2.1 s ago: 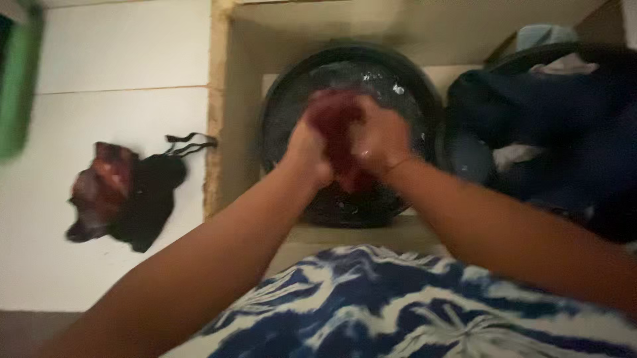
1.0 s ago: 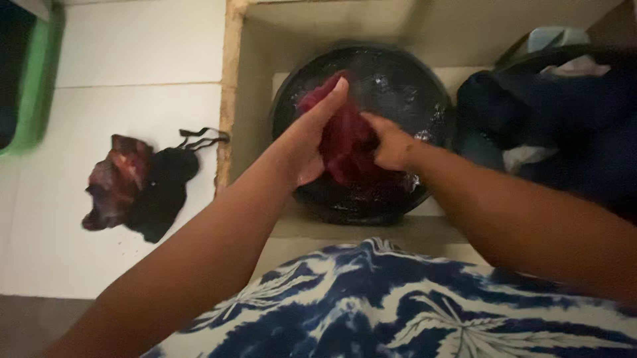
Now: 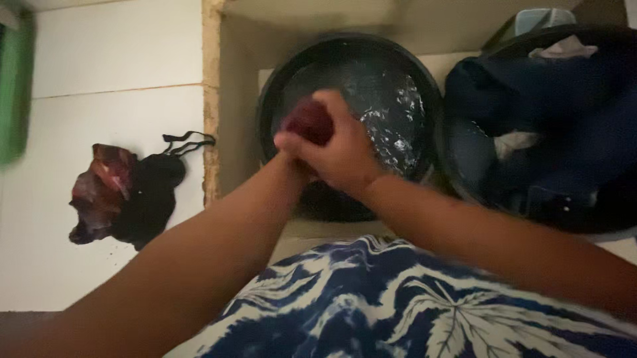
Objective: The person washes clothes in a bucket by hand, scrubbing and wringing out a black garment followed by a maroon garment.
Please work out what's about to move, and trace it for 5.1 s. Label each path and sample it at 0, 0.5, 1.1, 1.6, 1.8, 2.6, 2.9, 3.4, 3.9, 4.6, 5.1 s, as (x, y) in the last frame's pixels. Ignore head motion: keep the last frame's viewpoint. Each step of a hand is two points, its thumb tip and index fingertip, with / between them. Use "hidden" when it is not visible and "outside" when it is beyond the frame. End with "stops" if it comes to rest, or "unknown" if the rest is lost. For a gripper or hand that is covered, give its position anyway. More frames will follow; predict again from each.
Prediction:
maroon garment: (309, 121) (340, 144) (352, 138) (318, 152) (335, 130) (342, 141) (337, 101) (314, 150) (348, 139) (335, 116) (345, 135)
left hand: (323, 102)/(343, 109) (295, 116)/(301, 130) (351, 157)/(346, 145) (307, 95)/(340, 118) (320, 100)/(339, 117) (292, 74)/(346, 100) (193, 42)/(309, 53) (291, 99)/(323, 99) (293, 94)/(319, 102) (234, 46)/(309, 47) (327, 80)/(347, 90)
right hand: (290, 139)/(307, 112) (393, 119)/(406, 105) (377, 145)/(393, 122) (315, 144)/(307, 123) (288, 138)/(299, 145) (371, 158)/(358, 117) (347, 156)/(336, 136) (298, 114)/(303, 128) (381, 105)/(388, 113) (363, 111)/(357, 91) (366, 112)/(370, 126)

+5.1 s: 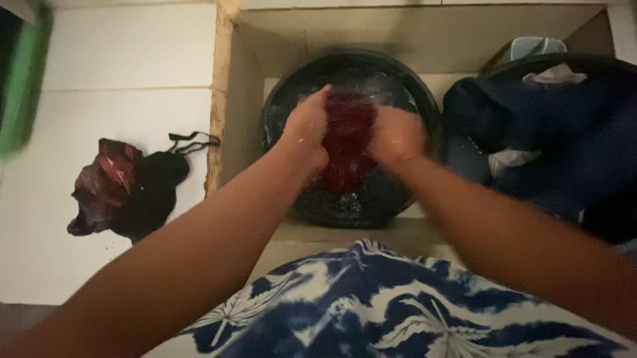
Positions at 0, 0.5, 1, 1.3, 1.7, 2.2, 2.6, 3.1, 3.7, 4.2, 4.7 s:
maroon garment: (347, 139) (341, 165) (347, 100) (362, 73) (352, 132) (374, 105) (381, 100) (352, 90) (366, 104) (367, 91) (366, 72)
left hand: (332, 86)/(350, 97) (350, 80)/(363, 109) (332, 185)/(302, 119) (365, 174)/(352, 120) (318, 116)/(311, 106) (351, 96)/(355, 59) (367, 103)/(375, 54) (294, 119)/(306, 95) (293, 82)/(352, 75) (301, 46)/(314, 48) (293, 12)/(320, 20)
right hand: (368, 117)/(371, 131) (347, 140)/(342, 107) (370, 59)/(356, 52) (491, 33)/(467, 27) (448, 133)/(446, 107) (370, 170)/(391, 157) (373, 182)/(368, 116) (409, 83)/(399, 69) (401, 79)/(395, 47) (412, 112)/(414, 72) (438, 84)/(407, 32)

